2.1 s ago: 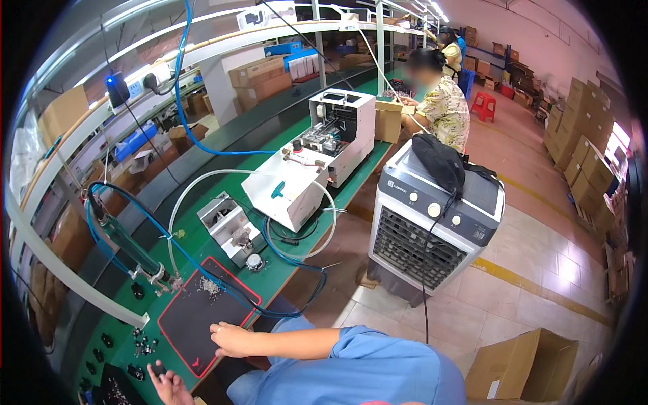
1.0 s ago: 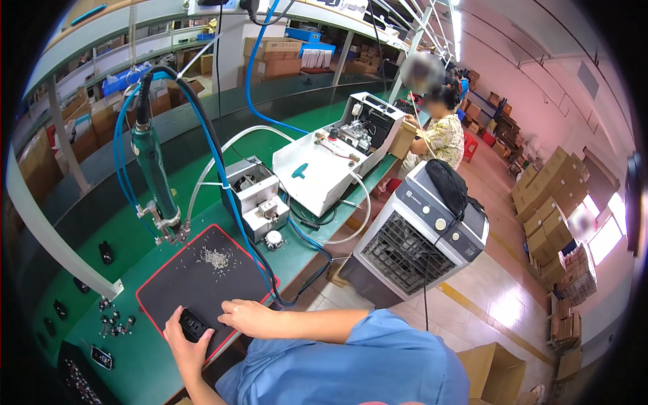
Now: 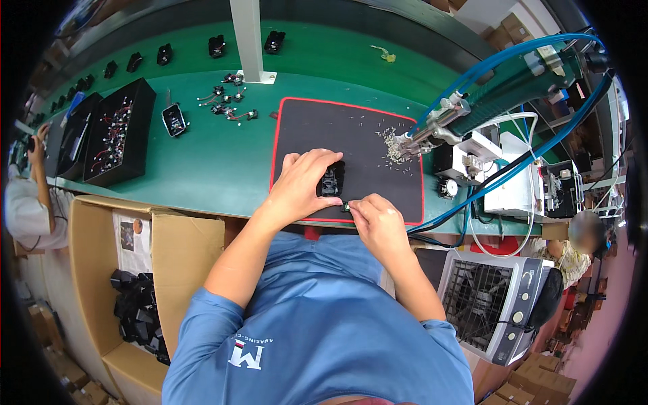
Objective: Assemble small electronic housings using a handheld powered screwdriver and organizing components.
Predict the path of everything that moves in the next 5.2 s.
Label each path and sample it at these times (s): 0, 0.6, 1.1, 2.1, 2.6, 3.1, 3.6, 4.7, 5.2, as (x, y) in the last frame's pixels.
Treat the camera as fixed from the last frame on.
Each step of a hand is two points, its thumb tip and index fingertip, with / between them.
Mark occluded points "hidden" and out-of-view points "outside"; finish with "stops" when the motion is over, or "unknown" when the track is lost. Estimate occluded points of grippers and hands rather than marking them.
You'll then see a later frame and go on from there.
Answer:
green powered screwdriver: (491, 101) (491, 101) (491, 101) (491, 101) (542, 259) (483, 153) (445, 126) (425, 126) (423, 132)
black plastic housing: (330, 179) (337, 194) (332, 195) (442, 331) (418, 303) (377, 206) (347, 181) (345, 193) (344, 197)
left hand: (336, 204)/(340, 156) (340, 213)/(342, 171) (334, 204)/(334, 177) (437, 341)/(455, 321) (415, 322)/(422, 303) (380, 231)/(375, 213) (358, 208)/(348, 189) (355, 218)/(350, 175) (354, 220)/(350, 177)
right hand: (355, 212)/(352, 205) (350, 215)/(352, 210) (343, 206)/(344, 203) (442, 340)/(443, 335) (552, 255)/(551, 246) (532, 169)/(466, 119) (494, 159)/(413, 100) (471, 152)/(388, 101) (468, 160)/(385, 107)

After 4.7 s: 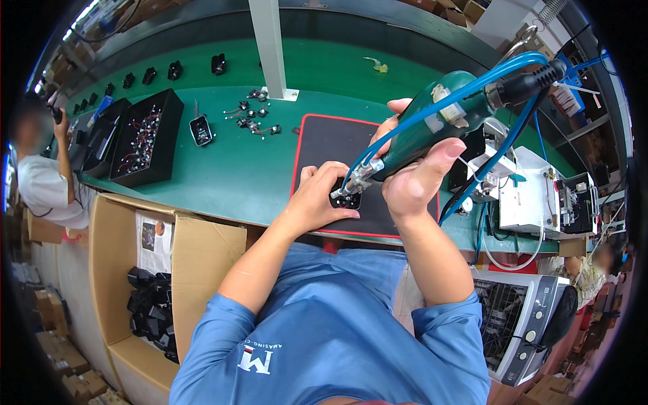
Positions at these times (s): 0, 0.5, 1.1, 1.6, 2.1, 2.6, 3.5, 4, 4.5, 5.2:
green powered screwdriver: (425, 127) (423, 132) (521, 179) (456, 183) stops
black plastic housing: (345, 193) (344, 198) (348, 221) (306, 133) (292, 138) stops
black plastic housing: hidden hidden hidden hidden hidden (125, 302) (189, 230) (307, 262) (323, 274) (322, 271)
small wired electronic component: (273, 130) (273, 130) (273, 130) (266, 187) (264, 206) (286, 216) (305, 274) (321, 282) (343, 292) (341, 289)
left hand: (355, 218)/(351, 175) (355, 221)/(350, 178) (353, 240)/(356, 197) (303, 155)/(308, 133) (161, 239)/(161, 228) (138, 314)/(128, 299) (160, 234)/(179, 218) (304, 281)/(315, 243) (325, 292)/(335, 251) (324, 294)/(334, 252)
right hand: (471, 152)/(389, 102) (469, 160)/(385, 107) (573, 207)/(509, 129) (411, 280)/(453, 256) (267, 221)/(267, 205) (291, 220)/(294, 207) (312, 279)/(316, 276) (318, 293)/(319, 288) (346, 291)/(346, 286) (339, 296)/(345, 287)

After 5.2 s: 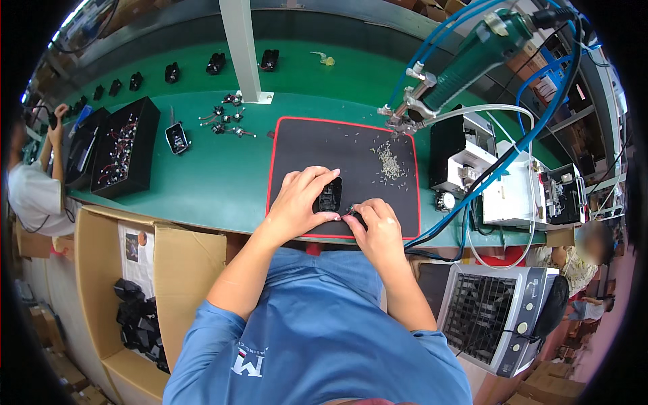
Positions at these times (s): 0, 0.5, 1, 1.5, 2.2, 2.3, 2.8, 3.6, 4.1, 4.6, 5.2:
green powered screwdriver: (468, 66) (468, 66) (468, 66) (468, 66) (450, 73) (452, 82) (440, 122) (426, 136) (441, 127) (436, 120) (416, 127)
small wired electronic component: (351, 212) (351, 207) (332, 195) hidden hidden hidden hidden hidden hidden hidden hidden
left hand: (334, 221)/(338, 171) (335, 222)/(340, 174) (328, 209)/(338, 172) (338, 218)/(341, 180) (336, 215)/(328, 198) (337, 217)/(327, 202) (338, 217)/(328, 195) (339, 220)/(329, 203) (337, 223)/(333, 196) (336, 215)/(330, 200) (332, 207)/(327, 199)
right hand: (350, 221)/(355, 209) (353, 214)/(355, 207) (332, 206)/(336, 201) (348, 212)/(338, 199) (466, 54)/(458, 48) (472, 70)/(455, 58) (492, 161)/(388, 101) (468, 169)/(386, 114) (493, 163)/(393, 106) (492, 157)/(391, 99) (475, 159)/(381, 106)

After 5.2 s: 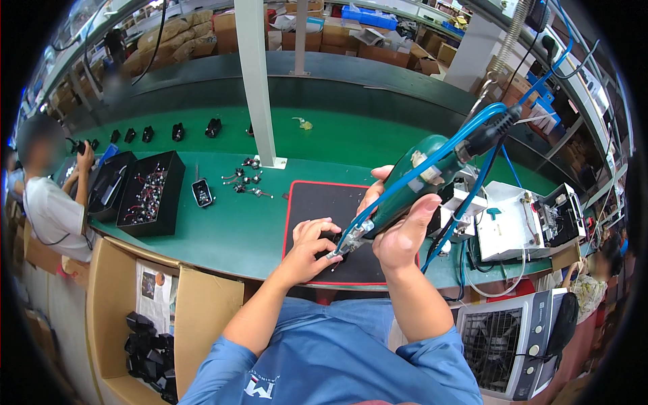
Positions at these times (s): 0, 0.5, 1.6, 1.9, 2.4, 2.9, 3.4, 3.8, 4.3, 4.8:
green powered screwdriver: (407, 184) (428, 183) (442, 186) (449, 187) (434, 197) (431, 186) (422, 185) (426, 184) (420, 189) (441, 181)
left hand: (340, 260)/(335, 253) (327, 258)/(343, 235) (328, 260)/(361, 234) (339, 272)/(349, 236) (340, 273)/(336, 258) (341, 277)/(339, 247) (344, 278)/(344, 239) (345, 278)/(344, 237) (345, 278)/(344, 238) (338, 281)/(346, 251)
right hand: (447, 204)/(374, 171) (464, 201)/(401, 169) (485, 208)/(409, 171) (485, 212)/(404, 169) (466, 221)/(386, 177) (464, 208)/(385, 172) (446, 211)/(368, 179) (448, 210)/(372, 174) (437, 213)/(368, 178) (475, 206)/(385, 164)

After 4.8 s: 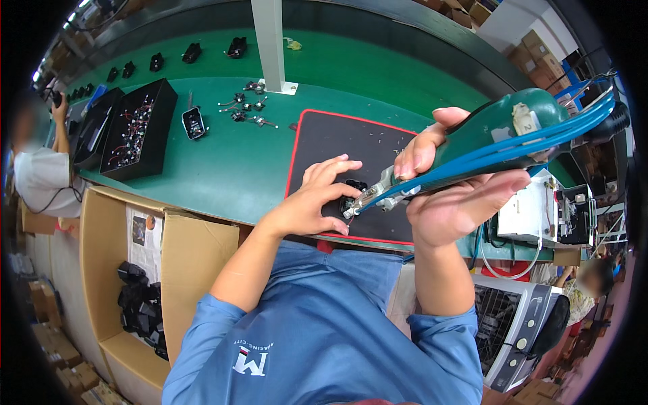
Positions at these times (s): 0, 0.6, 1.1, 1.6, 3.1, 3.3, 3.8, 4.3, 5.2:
green powered screwdriver: (484, 142) (485, 142) (474, 142) (456, 151) (550, 105) stops
black plastic housing: (351, 198) (351, 194) (349, 200) (346, 204) (292, 50) stops
bunch of black plastic housings: hidden hidden hidden hidden hidden hidden (136, 273) (140, 267) (241, 139)
small wired electronic component: (260, 122) (260, 122) (260, 122) (260, 122) (260, 122) (260, 122) (286, 160) (321, 192) (309, 198)
left hand: (346, 231)/(359, 198) (342, 208)/(343, 205) (346, 227)/(361, 175) (351, 229)/(359, 182) (271, 119)/(299, 100) (146, 243)/(144, 229) (142, 277)/(123, 271) (164, 270)/(140, 258) (236, 174)/(249, 141)
right hand: (534, 190)/(435, 105) (534, 190)/(430, 101) (516, 196)/(415, 114) (505, 198)/(414, 117) (336, 171)/(334, 149) (271, 144)/(274, 124) (277, 160)/(276, 150) (312, 194)/(312, 185) (306, 198)/(306, 189)

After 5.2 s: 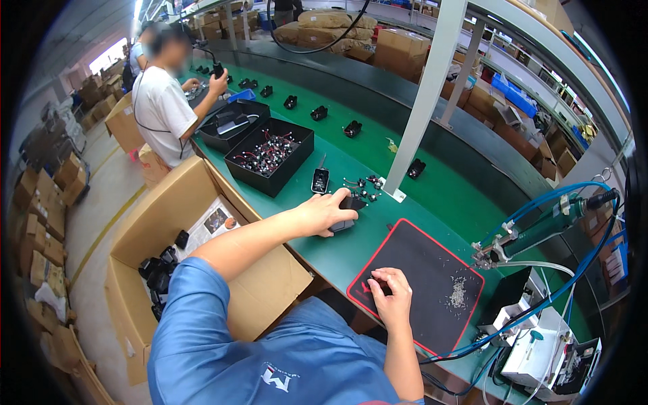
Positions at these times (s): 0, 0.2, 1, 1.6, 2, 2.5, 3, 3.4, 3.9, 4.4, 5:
green powered screwdriver: (542, 228) (542, 228) (542, 228) (542, 228) (542, 228) (542, 228) (542, 228) (542, 228) (519, 256) (499, 266) (497, 267)
small wired electronic component: (375, 280) (375, 278) (410, 324) (409, 322) (407, 314) (406, 313) hidden hidden hidden hidden hidden
left hand: (327, 235)/(351, 217) (341, 229)/(356, 208) (384, 299)/(400, 298) (378, 311)/(418, 287) (394, 323)/(426, 297) (394, 323)/(425, 297) (394, 323)/(425, 297) (400, 322)/(423, 289) (401, 321)/(406, 299) stops
right hand: (371, 281)/(375, 273) (369, 279)/(373, 269) (406, 323)/(413, 318) (407, 328)/(411, 322) (406, 321)/(411, 317) (405, 320)/(410, 316) (403, 317)/(407, 314) (455, 309)/(467, 296) (557, 266)/(533, 228) (524, 309)/(490, 253) (517, 311)/(488, 255)

